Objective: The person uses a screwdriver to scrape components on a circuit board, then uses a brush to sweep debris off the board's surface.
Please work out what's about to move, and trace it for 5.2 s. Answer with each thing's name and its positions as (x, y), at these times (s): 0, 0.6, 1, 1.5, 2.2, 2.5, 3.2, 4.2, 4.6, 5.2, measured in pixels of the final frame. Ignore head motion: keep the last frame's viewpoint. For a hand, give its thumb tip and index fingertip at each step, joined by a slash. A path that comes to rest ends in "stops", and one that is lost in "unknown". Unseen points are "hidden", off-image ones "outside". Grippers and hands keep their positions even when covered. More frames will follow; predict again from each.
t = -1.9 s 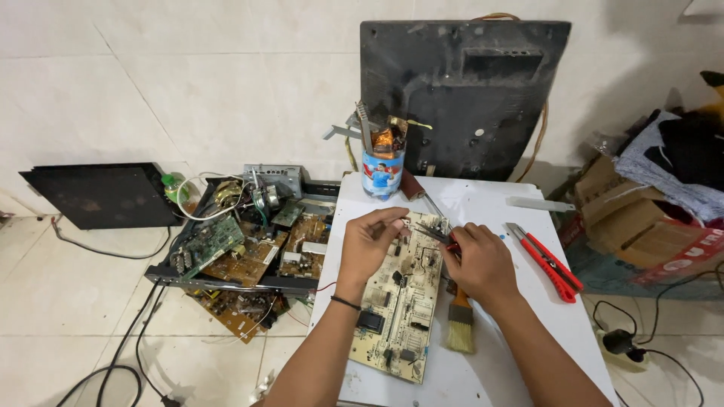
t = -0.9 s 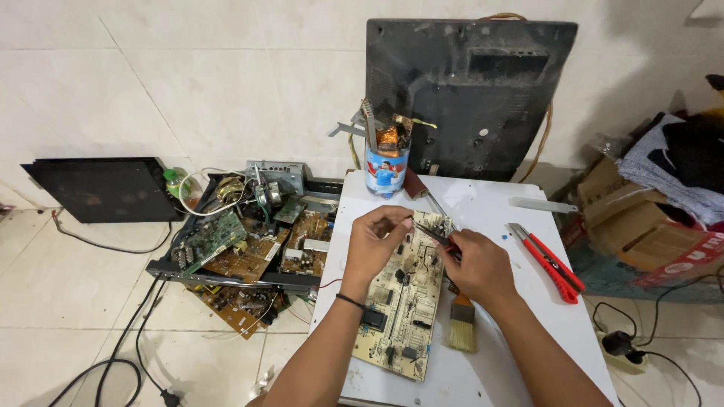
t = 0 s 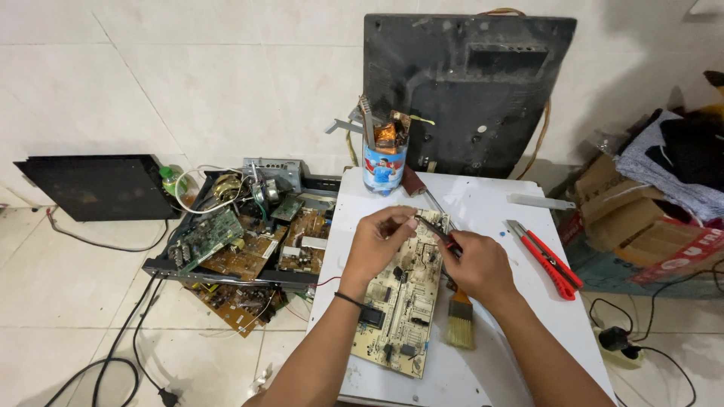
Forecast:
left hand: (414, 226)/(416, 214) (415, 221)/(424, 224) (420, 229)/(428, 233) (428, 230)/(432, 235) (426, 230)/(433, 241) (424, 229)/(429, 241) (420, 227)/(430, 238) (424, 230)/(431, 236) (402, 206)/(401, 199) (383, 142)/(377, 153)
right hand: (440, 243)/(453, 259) (441, 241)/(453, 252) (444, 241)/(453, 238) (449, 244)/(456, 246) (437, 240)/(449, 269) (436, 243)/(446, 267) (439, 244)/(445, 243) (439, 246)/(450, 254) (447, 239)/(458, 241) (448, 241)/(461, 244)

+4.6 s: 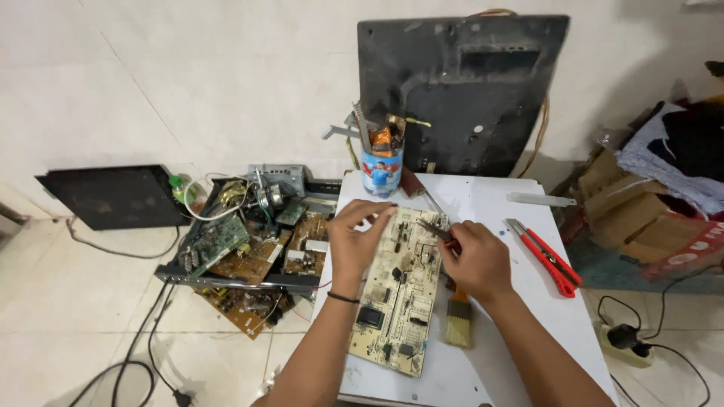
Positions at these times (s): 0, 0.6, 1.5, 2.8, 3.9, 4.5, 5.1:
red-handled pliers: (447, 237) (452, 237) (443, 268) (436, 269) (438, 270) (434, 272) (437, 267)
left hand: (395, 209)/(393, 203) (376, 148)/(371, 159) (408, 275)/(405, 269) (395, 268)/(396, 266) (397, 279)/(396, 268) (394, 285)/(395, 269) (395, 285)/(395, 269)
right hand: (441, 240)/(452, 242) (444, 243)/(457, 244) (439, 277)/(458, 275) (442, 283)/(449, 269) (438, 284)/(450, 277) (432, 287)/(449, 289) (439, 281)/(450, 274)

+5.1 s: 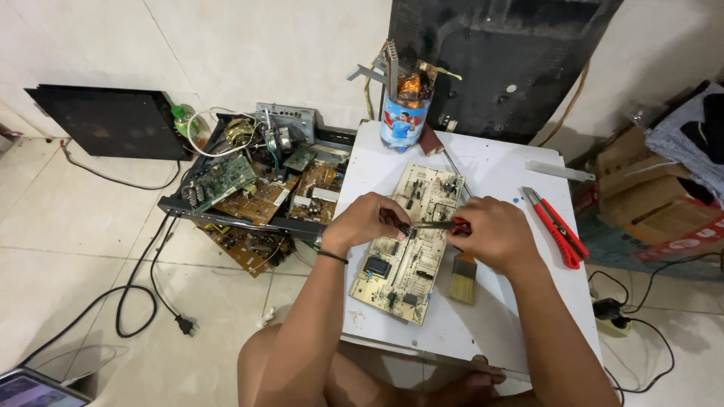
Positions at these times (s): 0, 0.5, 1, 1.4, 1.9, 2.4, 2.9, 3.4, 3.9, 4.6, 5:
long cream circuit board: (409, 243) (409, 243) (411, 237) (413, 238) (418, 236) (415, 236) (416, 236) (416, 238) (417, 236) (417, 237) (418, 227)
red-handled pliers: (451, 225) (445, 227) (447, 224) (447, 225) (455, 224) (460, 221) (457, 223) (453, 223) (457, 217) (456, 199) (471, 197)
left hand: (408, 238)/(408, 223) (407, 237)/(411, 218) (403, 235)/(406, 214) (405, 235)/(399, 216) (409, 236)/(400, 215) (404, 234)/(405, 217) (403, 235)/(407, 216) (407, 235)/(409, 216) (416, 234)/(417, 218) (395, 203)/(385, 198) (402, 192)/(390, 187)
right hand: (452, 240)/(463, 234) (444, 243)/(457, 226) (443, 240)/(464, 233) (442, 240)/(463, 230) (459, 239)/(469, 238) (460, 234)/(476, 242) (456, 236)/(470, 241) (455, 240)/(472, 240) (449, 234)/(468, 234) (433, 206)/(452, 209) (438, 216)/(457, 206)

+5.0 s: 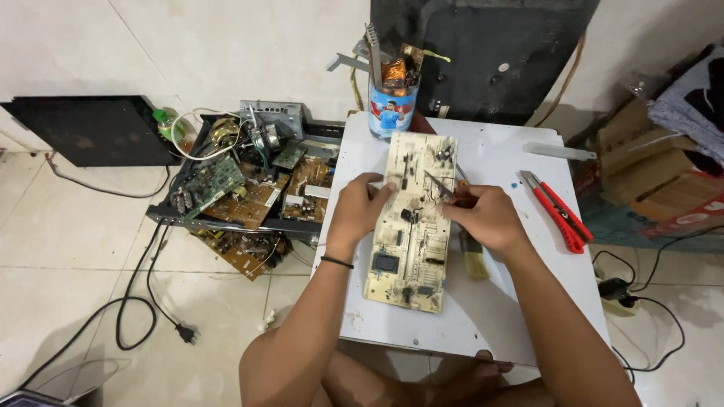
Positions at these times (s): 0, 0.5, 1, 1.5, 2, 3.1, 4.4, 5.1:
long cream circuit board: (413, 220) (417, 195) (407, 190) (406, 191) (404, 194) (411, 204) (412, 205) (411, 199)
red-handled pliers: (456, 197) (526, 175) (563, 156) (527, 184) (531, 200) stops
orange-handled paintbrush: (471, 240) (471, 240) (471, 240) (471, 240) (470, 209) (497, 88) (425, 151) (471, 134)
left hand: (393, 186)/(381, 181) (397, 162)/(392, 145) (379, 164)/(376, 151) (378, 163)/(373, 153) (375, 162)/(373, 154) (387, 166)/(385, 159) (407, 178)/(396, 148) (402, 171)/(379, 153)
right hand: (432, 208)/(452, 196) (447, 186)/(453, 186) (499, 166)/(504, 165) (481, 184)/(487, 174) (447, 207)/(453, 196) (451, 121)/(435, 116) (412, 162)/(399, 165) (438, 154)/(428, 155)

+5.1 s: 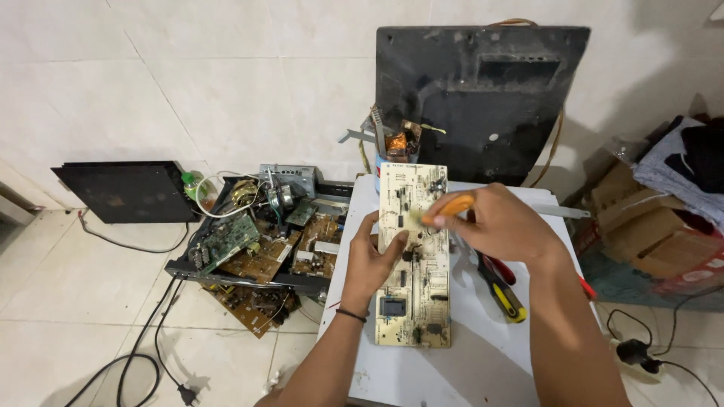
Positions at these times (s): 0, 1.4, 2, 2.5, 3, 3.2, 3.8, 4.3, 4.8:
orange-handled paintbrush: (443, 210) (446, 230) (457, 195) (487, 155) (474, 167) (459, 173) (437, 206) (439, 198) (439, 228)
left hand: (403, 230)/(383, 214) (387, 226)/(372, 212) (392, 226)/(372, 214) (396, 229)/(377, 215) (394, 228)/(371, 213) (395, 228)/(373, 213) (392, 229)/(375, 212) (390, 224)/(379, 211) (386, 224)/(376, 211)
right hand: (434, 216)/(426, 217) (443, 233)/(433, 233) (460, 198)/(456, 200) (488, 156)/(477, 151) (470, 168)/(462, 165) (452, 176)/(443, 174) (439, 205)/(427, 204) (434, 205)/(419, 203) (431, 233)/(422, 236)

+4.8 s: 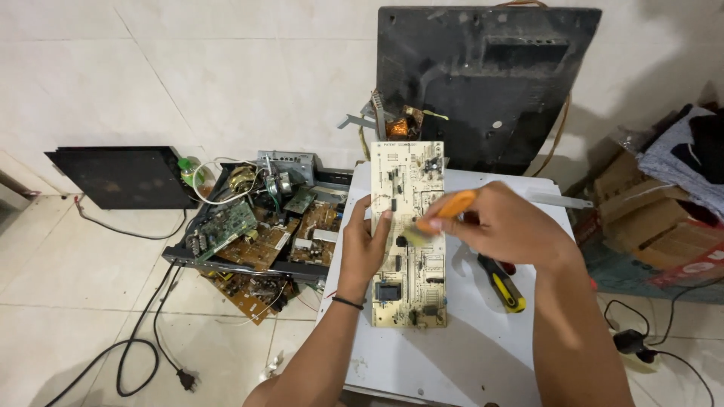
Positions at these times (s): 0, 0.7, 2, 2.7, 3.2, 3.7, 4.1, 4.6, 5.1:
orange-handled paintbrush: (440, 216) (447, 196) (458, 293) (473, 330) (439, 335) (409, 359) (416, 347) (428, 342) (439, 337)
left hand: (385, 212)/(376, 199) (384, 211)/(376, 199) (407, 222)/(387, 206) stops
right hand: (432, 221)/(423, 224) (446, 210)/(424, 201) (460, 301)/(449, 294) (467, 348)/(465, 319) (430, 346)/(421, 322) (408, 367)/(398, 355) (406, 361)/(397, 327) (421, 353)/(409, 327) (437, 338)/(426, 329)

